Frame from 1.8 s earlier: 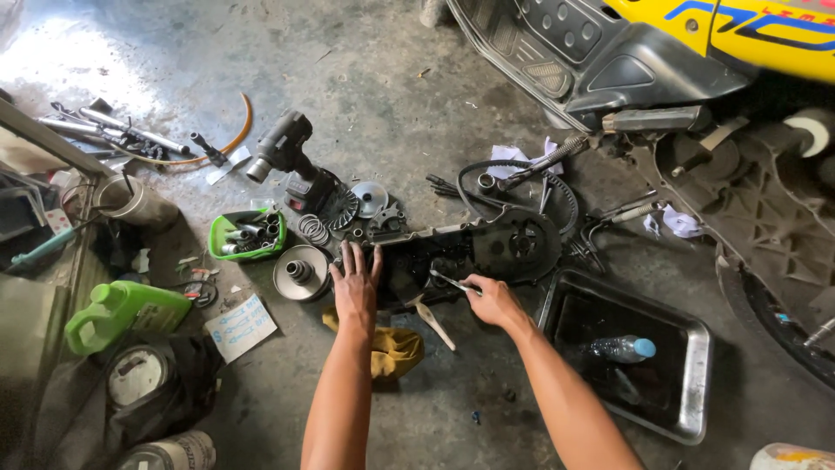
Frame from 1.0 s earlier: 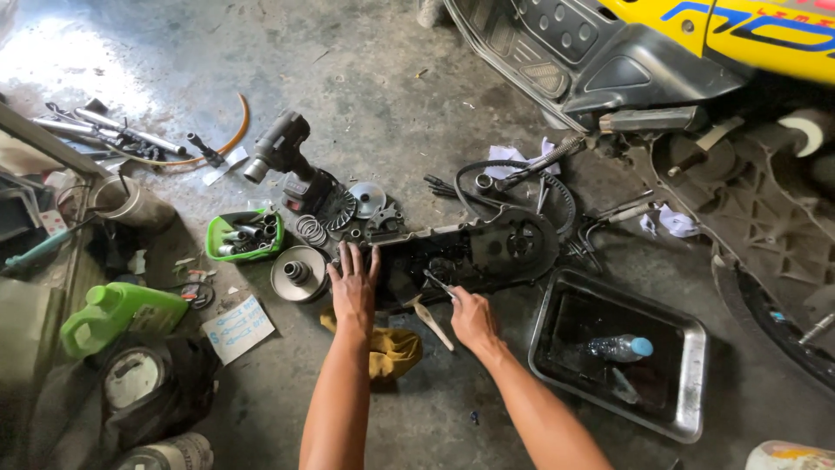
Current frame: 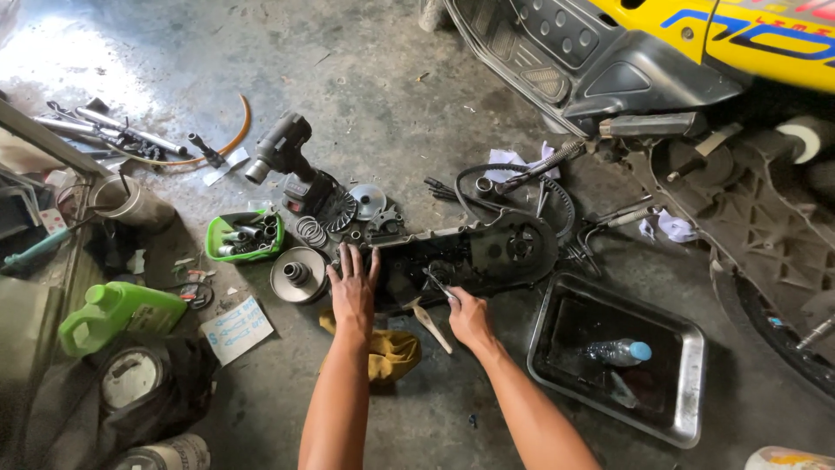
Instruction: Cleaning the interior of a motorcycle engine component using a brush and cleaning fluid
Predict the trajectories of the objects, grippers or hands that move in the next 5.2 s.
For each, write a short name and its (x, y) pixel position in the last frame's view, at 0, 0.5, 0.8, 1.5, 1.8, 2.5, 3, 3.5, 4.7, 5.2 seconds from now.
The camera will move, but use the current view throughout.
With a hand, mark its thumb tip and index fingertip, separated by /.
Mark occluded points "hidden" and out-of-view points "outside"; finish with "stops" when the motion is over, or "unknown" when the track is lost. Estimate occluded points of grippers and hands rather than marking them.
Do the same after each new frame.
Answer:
white and green toothbrush: (442, 289) (475, 270) (476, 276) (488, 302) stops
wooden-handled paintbrush: (429, 324) (429, 324) (429, 324) (429, 325) (436, 282) (491, 274) (495, 281) (449, 270) stops
clear plastic bottle with blue cap: (616, 352) (616, 352) (616, 352) (616, 352) (616, 352) (616, 352) (616, 352) (616, 352) (593, 310) (548, 264)
left hand: (357, 281)/(376, 249) (357, 281)/(375, 250) (357, 281)/(375, 250) (357, 285)/(377, 249) (371, 293)/(379, 247) (384, 302)/(379, 247) (380, 290)/(373, 244) (387, 282)/(379, 243) (434, 244)/(419, 222) (408, 268)/(383, 250)
right hand: (452, 301)/(444, 290) (478, 290)/(479, 277) (480, 291)/(484, 283) (428, 347)/(439, 323) (453, 283)/(453, 281) (511, 278)/(511, 279) (527, 291)/(537, 291) (568, 289)/(577, 275) (589, 290)/(603, 277) (532, 198)/(516, 195)

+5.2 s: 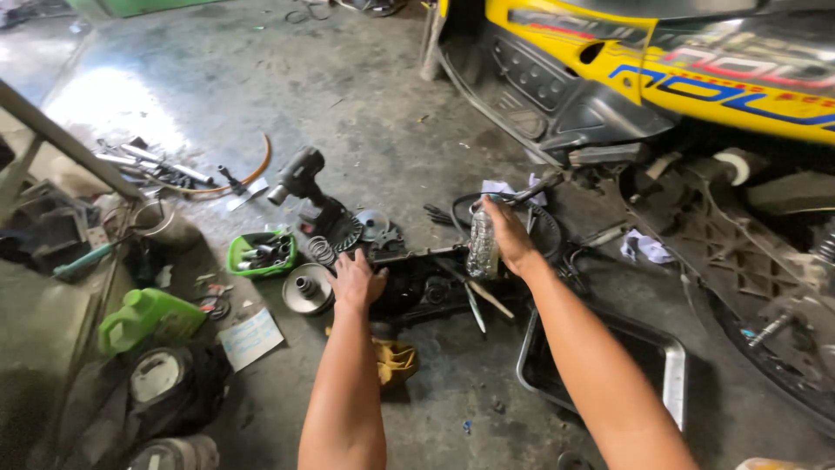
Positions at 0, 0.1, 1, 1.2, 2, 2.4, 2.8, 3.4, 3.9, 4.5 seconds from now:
clear plastic bottle with blue cap: (481, 242) (473, 246) (437, 286) (428, 284) (440, 293) (433, 292) (436, 296) (429, 286) (409, 289) (412, 284)
left hand: (384, 272)/(362, 256) (375, 276)/(351, 263) (369, 278)/(343, 264) (374, 279)/(349, 268) (365, 282)/(340, 273) (364, 282)/(339, 275) (360, 281)/(336, 273) (328, 282)/(306, 278) stops
right hand: (475, 195)/(469, 198) (459, 204)/(464, 210) (435, 319)/(448, 282) (424, 313)/(438, 282) (433, 311)/(453, 286) (430, 313)/(446, 300) (438, 313)/(453, 302) (432, 302)/(440, 291) (413, 310)/(426, 292) (410, 305)/(425, 289)

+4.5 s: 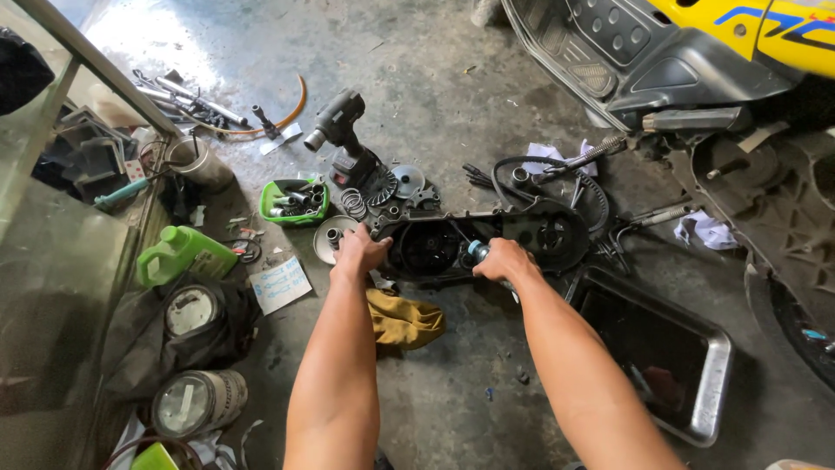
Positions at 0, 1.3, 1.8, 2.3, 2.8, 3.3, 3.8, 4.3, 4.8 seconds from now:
clear plastic bottle with blue cap: (483, 253) (502, 259) (473, 250) (473, 253) (486, 251) (470, 255) (475, 255) (483, 252) (479, 266)
right hand: (474, 274)/(489, 258) (507, 271)/(514, 243) (482, 265)/(482, 250) (466, 268)/(482, 252) (480, 276)/(498, 247) (476, 271)/(483, 258) (466, 275)/(485, 255) (488, 282)/(491, 242) (475, 284)/(491, 259)

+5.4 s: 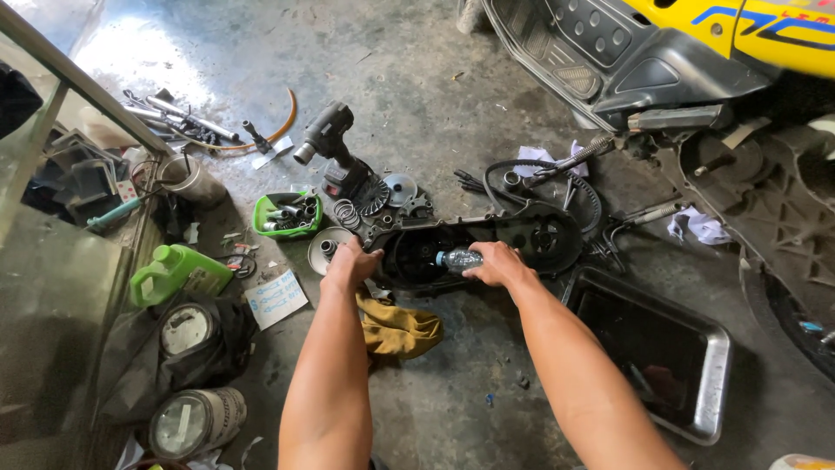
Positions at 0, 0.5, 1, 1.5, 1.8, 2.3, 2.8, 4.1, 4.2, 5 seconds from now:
clear plastic bottle with blue cap: (462, 261) (472, 263) (471, 264) (470, 268) (472, 265) (477, 261) (471, 266) (473, 275) (470, 274) (468, 269)
right hand: (468, 273)/(470, 254) (461, 268)/(471, 264) (472, 292)/(485, 272) (470, 291)/(489, 272) (478, 288)/(494, 269) (482, 281)/(492, 267) (484, 286)/(489, 268) (469, 298)/(485, 272) (464, 293)/(481, 271) (463, 290)/(483, 264)

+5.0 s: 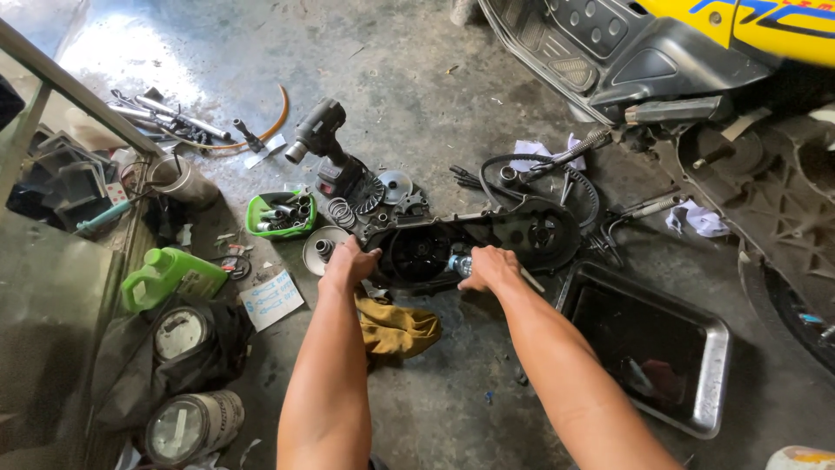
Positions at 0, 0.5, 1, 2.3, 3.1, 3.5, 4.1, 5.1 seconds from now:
clear plastic bottle with blue cap: (465, 266) (471, 251) (483, 246) (453, 268) (446, 275) (459, 270) (486, 241) (574, 299)
right hand: (460, 288)/(480, 261) (467, 269)/(486, 247) (483, 266)/(496, 247) (471, 286)/(474, 266) (464, 297)/(469, 273) (466, 298)/(482, 271) (472, 256)/(496, 248) (568, 282)/(581, 270)

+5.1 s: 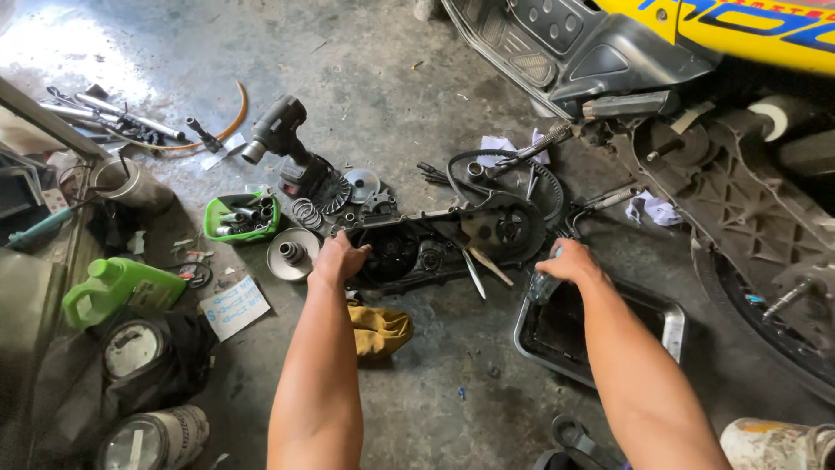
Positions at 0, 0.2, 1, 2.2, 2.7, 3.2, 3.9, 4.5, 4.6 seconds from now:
wooden-handled paintbrush: (484, 260) (484, 260) (484, 260) (460, 200) (413, 197) (411, 225) (407, 232) (415, 238) (419, 236)
clear plastic bottle with blue cap: (545, 278) (532, 299) (515, 265) (515, 256) stops
black engine transmission cover: (446, 244) (446, 241) (444, 238) (441, 220) (436, 222) (444, 224) stops
left hand: (369, 246)/(345, 243) (370, 245)/(348, 240) (366, 245)/(343, 240) (355, 246)/(333, 246) (363, 243)/(339, 241) (365, 235)/(337, 210) (366, 238)/(340, 215) (368, 244)/(344, 221) (367, 244)/(344, 222)
right hand: (540, 269)/(552, 257) (528, 287)/(540, 285) (512, 261)/(520, 254) (473, 219)/(477, 217) (412, 211)/(412, 204) (417, 242)/(413, 236) (414, 246)/(412, 241) (415, 256)/(413, 242) (418, 256)/(416, 244)

